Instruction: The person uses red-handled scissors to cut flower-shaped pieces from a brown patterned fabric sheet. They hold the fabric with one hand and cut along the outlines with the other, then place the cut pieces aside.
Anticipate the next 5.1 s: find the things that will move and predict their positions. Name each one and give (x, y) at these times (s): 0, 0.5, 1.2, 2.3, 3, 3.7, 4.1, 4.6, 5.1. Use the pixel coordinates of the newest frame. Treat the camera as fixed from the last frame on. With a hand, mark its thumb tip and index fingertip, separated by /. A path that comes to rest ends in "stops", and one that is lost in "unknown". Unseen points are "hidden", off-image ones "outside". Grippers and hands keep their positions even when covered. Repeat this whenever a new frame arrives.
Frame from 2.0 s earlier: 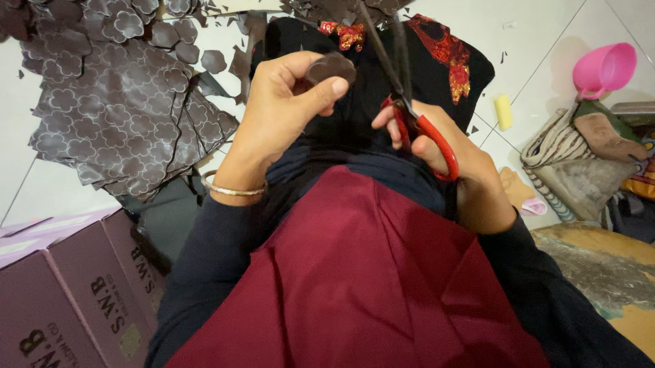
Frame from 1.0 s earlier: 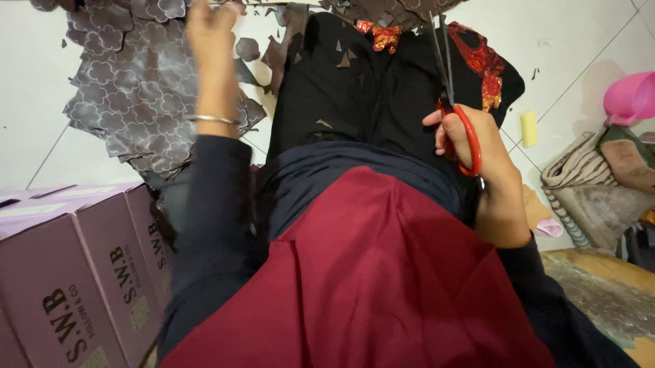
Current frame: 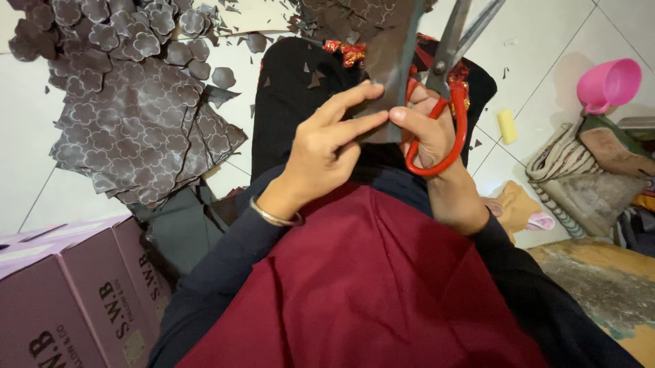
red-handled scissors: (438, 82) (458, 86) (483, 85) (369, 134) (371, 135) (381, 138) (385, 141) (389, 145) (394, 148)
brown flower-patterned fabric sheet: (389, 56) (365, 65) (355, 71) (278, 78) (274, 80) (275, 78) (278, 78) (273, 80) (282, 74)
left hand: (349, 138)/(384, 115) (370, 142)/(381, 157) (338, 134)/(350, 108) (344, 113)/(345, 101) (339, 113)/(339, 105) (337, 113)/(333, 101) (333, 116)/(331, 106) (327, 117)/(309, 67) (327, 118)/(326, 96)
right hand: (399, 115)/(386, 83) (418, 129)/(400, 116) (435, 113)/(433, 83) (379, 172)/(350, 149) (397, 172)/(368, 164) (409, 171)/(382, 168) (410, 171)/(387, 172) (416, 174)/(393, 176) (436, 179)/(381, 178)

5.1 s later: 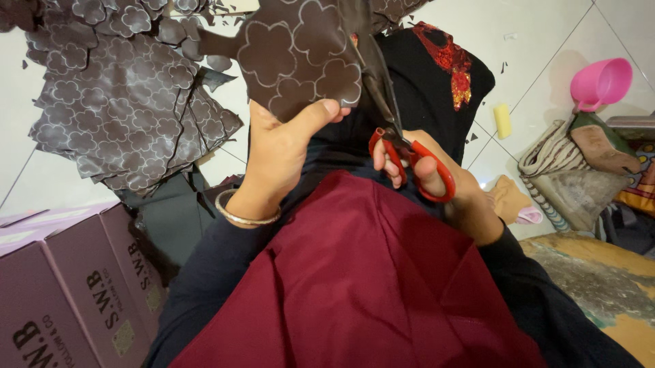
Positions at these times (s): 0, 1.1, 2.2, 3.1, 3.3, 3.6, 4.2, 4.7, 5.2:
red-handled scissors: (396, 139) (403, 131) (403, 153) (411, 153) (415, 152) (421, 151) (413, 114) (382, 128) (389, 126)
brown flower-patterned fabric sheet: (297, 53) (292, 55) (354, 71) (353, 76) (354, 78) (357, 74) (355, 42) (351, 32) (362, 44)
left hand: (330, 105)/(330, 82) (318, 97)/(326, 74) (369, 126)/(358, 94) (371, 135)/(358, 108) (372, 138)/(363, 111) (370, 144)/(367, 105) (361, 88)/(310, 27) (355, 83)/(343, 57) (369, 88)/(326, 33)
right hand: (439, 171)/(379, 169) (441, 161)/(386, 161) (448, 198)/(387, 174) (461, 189)/(417, 173) (467, 188)/(422, 172) (466, 189)/(433, 172) (435, 154)/(415, 146) (406, 177)/(381, 155) (412, 174)/(381, 150)

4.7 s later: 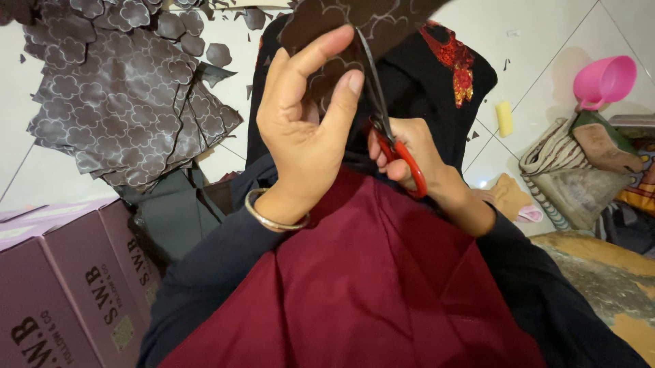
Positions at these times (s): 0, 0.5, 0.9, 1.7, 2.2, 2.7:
red-handled scissors: (384, 125) (391, 122) (394, 120) (406, 124) (407, 126) (403, 134)
brown flower-patterned fabric sheet: (353, 26) (364, 39) (373, 39) (386, 45) (381, 51) (380, 53)
left hand: (357, 78)/(344, 51) (371, 83)/(328, 26) (370, 86)/(320, 17) (363, 97)/(336, 14) (362, 103)/(352, 15) (368, 104)/(362, 12)
right hand: (407, 174)/(381, 153) (414, 172)/(383, 147) (418, 168)/(386, 140) (440, 143)/(394, 130) (433, 146)/(403, 155) (449, 151)/(399, 158)

